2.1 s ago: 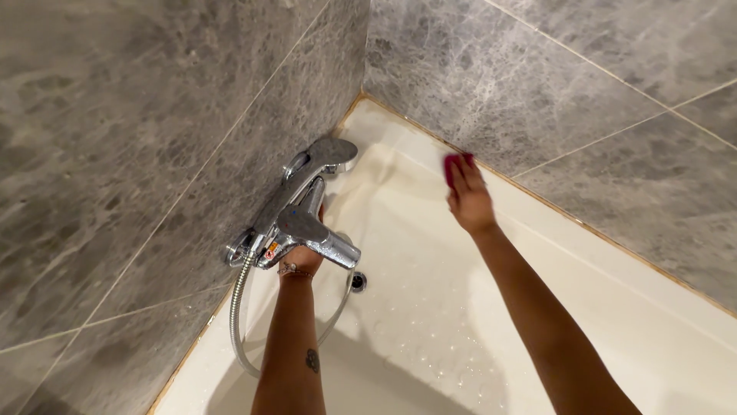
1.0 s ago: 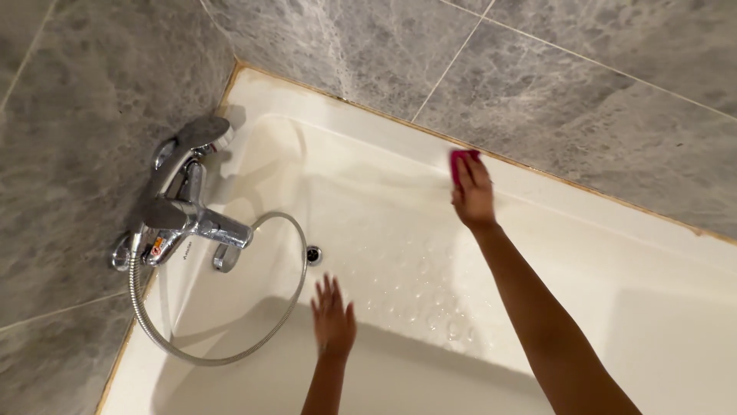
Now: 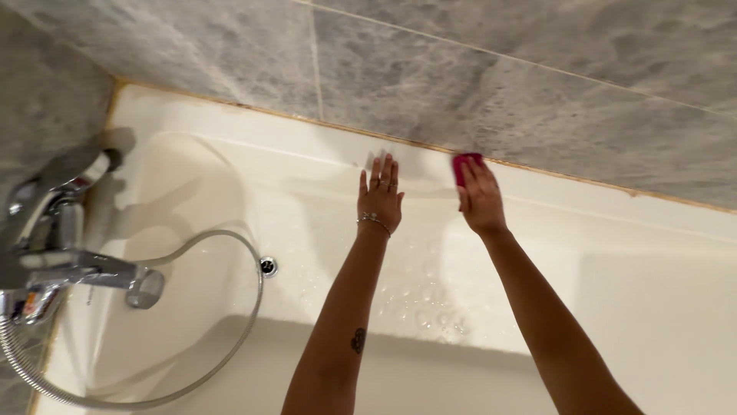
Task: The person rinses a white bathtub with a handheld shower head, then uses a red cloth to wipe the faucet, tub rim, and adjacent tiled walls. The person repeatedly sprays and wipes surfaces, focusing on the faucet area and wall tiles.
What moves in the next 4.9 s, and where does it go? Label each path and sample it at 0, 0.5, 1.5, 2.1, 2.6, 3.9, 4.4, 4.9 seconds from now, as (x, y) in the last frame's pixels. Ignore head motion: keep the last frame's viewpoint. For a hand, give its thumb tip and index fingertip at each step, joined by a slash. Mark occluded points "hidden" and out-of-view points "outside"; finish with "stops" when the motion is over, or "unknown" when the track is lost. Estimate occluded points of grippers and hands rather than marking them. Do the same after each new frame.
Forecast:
red cloth: (465, 167) (430, 162) (451, 166) (418, 149) (316, 216) hidden hidden hidden
left hand: (402, 192)/(394, 161) (409, 206)/(413, 166) (402, 215)/(415, 166) (393, 250)/(393, 199) (178, 283)/(154, 205) unknown
right hand: (461, 185)/(467, 163) (423, 184)/(428, 163) (447, 185)/(450, 163) (414, 175)/(409, 149) (318, 205)/(319, 174) unknown

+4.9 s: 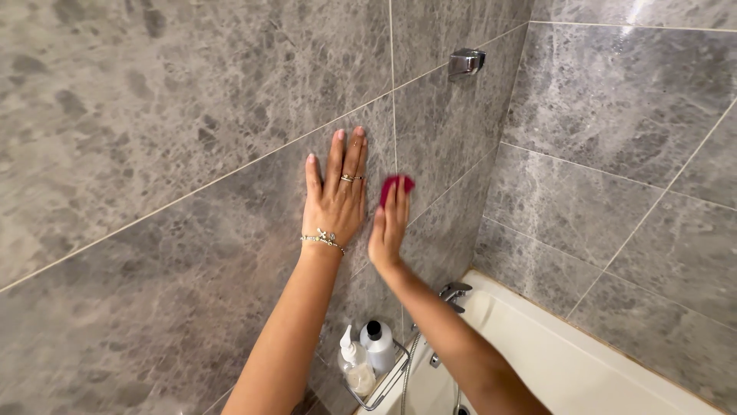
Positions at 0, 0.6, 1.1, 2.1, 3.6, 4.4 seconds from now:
red cloth: (395, 190) (410, 176) (418, 176) (441, 186) (421, 146) (435, 105)
left hand: (358, 179)/(359, 136) (391, 190)/(393, 143) (390, 188)/(395, 145) (385, 209)/(400, 172) (403, 162)/(412, 118) (409, 148)/(416, 107)
right hand: (380, 210)/(393, 183) (399, 195)/(412, 169) (404, 192)/(418, 167) (431, 190)/(447, 176) (413, 164)/(425, 139) (421, 132)/(432, 103)

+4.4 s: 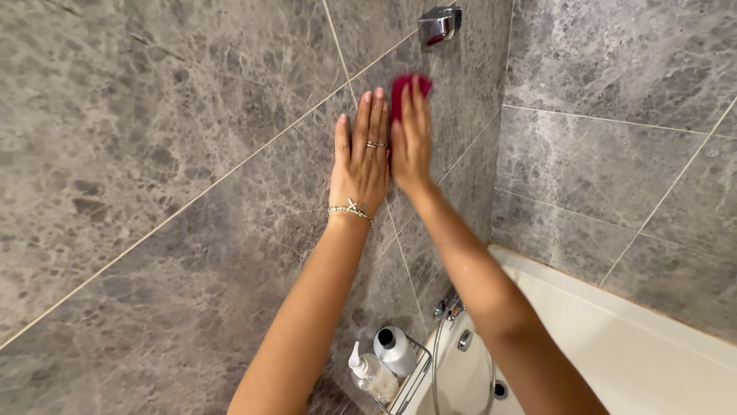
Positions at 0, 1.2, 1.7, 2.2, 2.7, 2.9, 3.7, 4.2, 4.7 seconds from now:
red cloth: (408, 92) (345, 17) (364, 65) (401, 160) (386, 138) (407, 122) (383, 203) (400, 202) (419, 107)
left hand: (385, 147)/(385, 100) (333, 89)/(315, 30) (336, 104)/(316, 36) (340, 152)/(333, 97) (366, 163)/(349, 111) (356, 166)/(351, 115) (352, 168)/(348, 118) (354, 175)/(358, 123) (400, 137)/(397, 85)
right hand: (397, 126)/(404, 89) (355, 41)/outside (358, 101)/(364, 55) (390, 170)/(406, 143) (376, 161)/(388, 129) (396, 139)/(412, 110) (373, 221)/(389, 188) (392, 221)/(406, 194) (392, 141)/(416, 108)

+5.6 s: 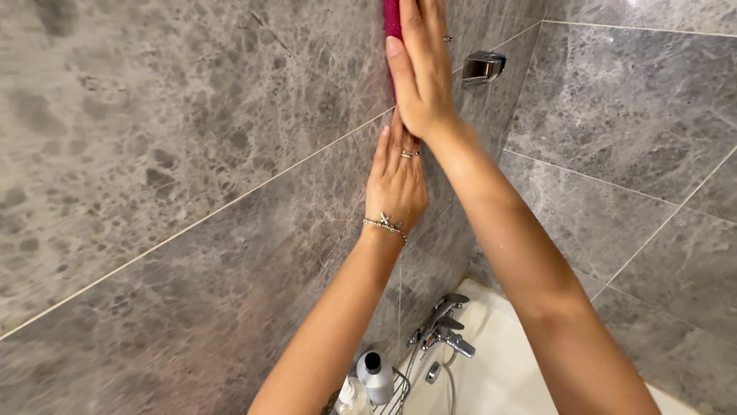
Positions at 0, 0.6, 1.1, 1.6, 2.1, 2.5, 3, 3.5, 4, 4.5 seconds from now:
red cloth: (393, 29) (436, 83) (456, 192) (462, 174) (490, 112) (478, 101) (469, 196) (467, 204) hidden hidden
left hand: (413, 164)/(409, 114) (402, 165)/(410, 113) (403, 169)/(417, 118) (411, 166)/(414, 124) (447, 162)/(461, 121) (451, 169)/(461, 127) (454, 166)/(459, 129) (460, 190)/(467, 155) (452, 209)/(456, 178) (446, 236)/(441, 212)
right hand: (401, 43)/outside (422, 109)/(442, 70) (448, 192)/(462, 181) (456, 175)/(470, 161) (476, 129)/(492, 107) (474, 113)/(483, 92) (464, 198)/(476, 184) (434, 213)/(463, 199) (406, 262)/(423, 249) (404, 288)/(419, 275)

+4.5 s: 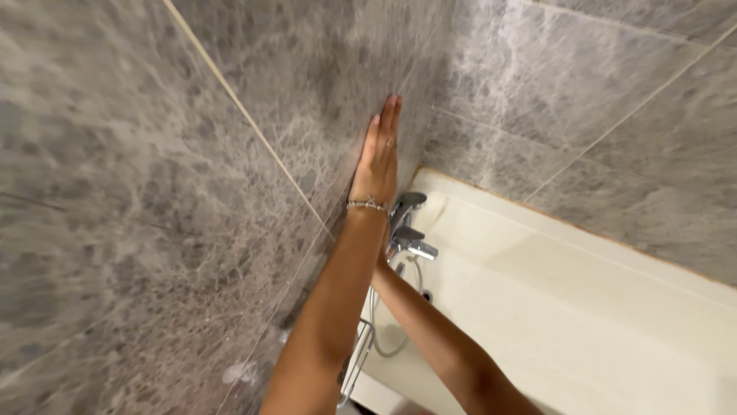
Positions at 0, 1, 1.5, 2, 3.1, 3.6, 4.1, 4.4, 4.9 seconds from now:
red cloth: hidden (403, 215) (395, 232) (403, 234) (398, 239) (433, 263) (448, 255) (447, 248) (458, 273)
chrome handheld shower head: (404, 206) (404, 206) (404, 206) (404, 206) (404, 206) (395, 220) (410, 211) (463, 228) (472, 245)
left hand: (388, 152)/(377, 120) (417, 272)/(397, 246) (420, 282)/(396, 264) (423, 270)/(400, 248) (404, 270)/(381, 251) (388, 266)/(369, 248) (405, 263)/(394, 254) (452, 300)/(441, 289) (457, 328)/(445, 321)
right hand: (351, 217)/(367, 197) (410, 228)/(406, 224) (404, 246)/(392, 238) (409, 244)/(399, 231) (406, 252)/(395, 240) (439, 250)/(428, 250) (456, 241)/(439, 241) (445, 239)/(442, 241) (447, 268)/(455, 267)

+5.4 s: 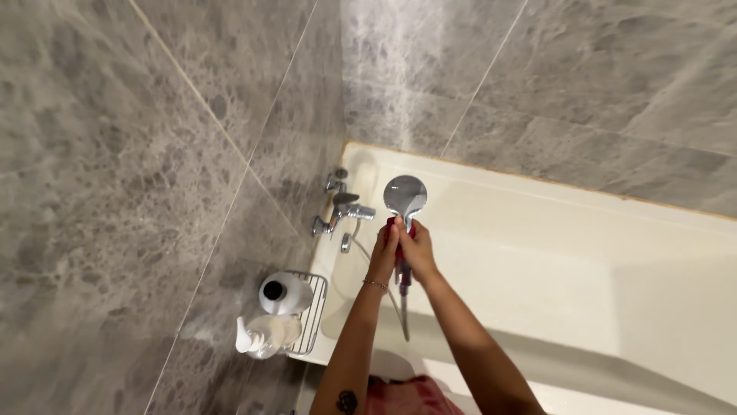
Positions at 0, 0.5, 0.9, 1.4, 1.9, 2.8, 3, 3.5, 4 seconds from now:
red cloth: (397, 236) (465, 202) (437, 175) (437, 150) (482, 149) (496, 170) (499, 202) (485, 219) (458, 243)
chrome handheld shower head: (404, 212) (409, 225) (432, 221) (434, 198) (464, 195) (484, 203) (480, 199) (464, 158) (486, 128)
left hand: (390, 227)/(396, 223) (417, 236)/(412, 245) (444, 244)/(437, 230) (455, 218)/(439, 192) (480, 213)/(466, 187) (481, 218)/(479, 226) (481, 215)/(479, 224) (470, 172)/(460, 166) (491, 137)/(494, 139)
right hand: (399, 217)/(394, 228) (464, 197)/(461, 195) (434, 198)/(432, 176) (434, 178)/(434, 151) (475, 171)/(477, 144) (523, 150)/(493, 157) (521, 164)/(490, 166) (476, 207)/(468, 199) (448, 249)/(445, 236)

